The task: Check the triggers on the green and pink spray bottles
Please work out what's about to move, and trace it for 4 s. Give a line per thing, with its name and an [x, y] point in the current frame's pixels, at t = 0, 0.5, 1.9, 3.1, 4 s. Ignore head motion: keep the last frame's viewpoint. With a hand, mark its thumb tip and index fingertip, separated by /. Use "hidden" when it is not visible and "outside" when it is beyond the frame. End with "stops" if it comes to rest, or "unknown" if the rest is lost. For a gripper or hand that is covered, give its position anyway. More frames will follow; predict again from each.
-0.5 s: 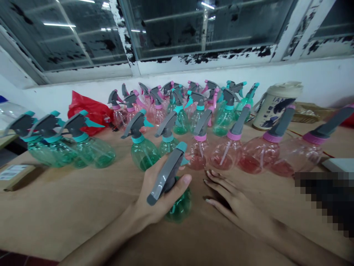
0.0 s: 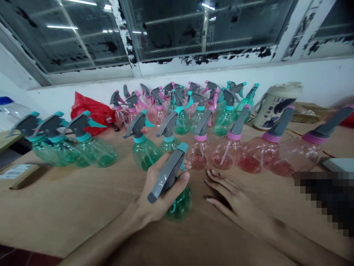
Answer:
left hand: [186, 173]/[186, 167] [188, 177]/[188, 157] [184, 181]/[187, 157] [186, 182]/[184, 169] unknown

